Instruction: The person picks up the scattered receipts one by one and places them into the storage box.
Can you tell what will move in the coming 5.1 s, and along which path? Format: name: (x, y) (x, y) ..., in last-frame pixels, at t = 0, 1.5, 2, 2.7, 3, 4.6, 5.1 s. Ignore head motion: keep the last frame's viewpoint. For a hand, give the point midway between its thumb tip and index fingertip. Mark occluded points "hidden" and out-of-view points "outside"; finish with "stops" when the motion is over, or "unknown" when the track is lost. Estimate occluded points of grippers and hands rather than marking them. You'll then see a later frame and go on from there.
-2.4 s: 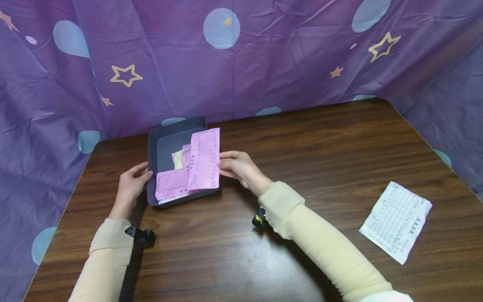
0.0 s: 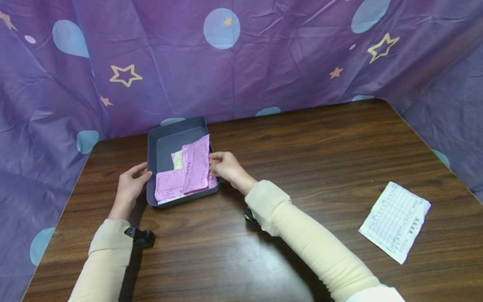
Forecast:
white receipt: (395, 221) (395, 221) (395, 221) (395, 221) (395, 221) (368, 200) (350, 179)
right hand: (218, 162) (321, 134) (365, 143) (392, 166) (397, 173) (388, 172) unknown

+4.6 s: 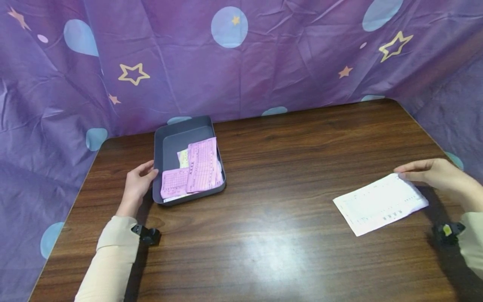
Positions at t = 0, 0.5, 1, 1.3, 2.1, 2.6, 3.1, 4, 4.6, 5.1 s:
white receipt: (380, 204) (360, 173) (339, 140) (310, 130) (229, 140) (202, 155) (195, 162) (196, 168) stops

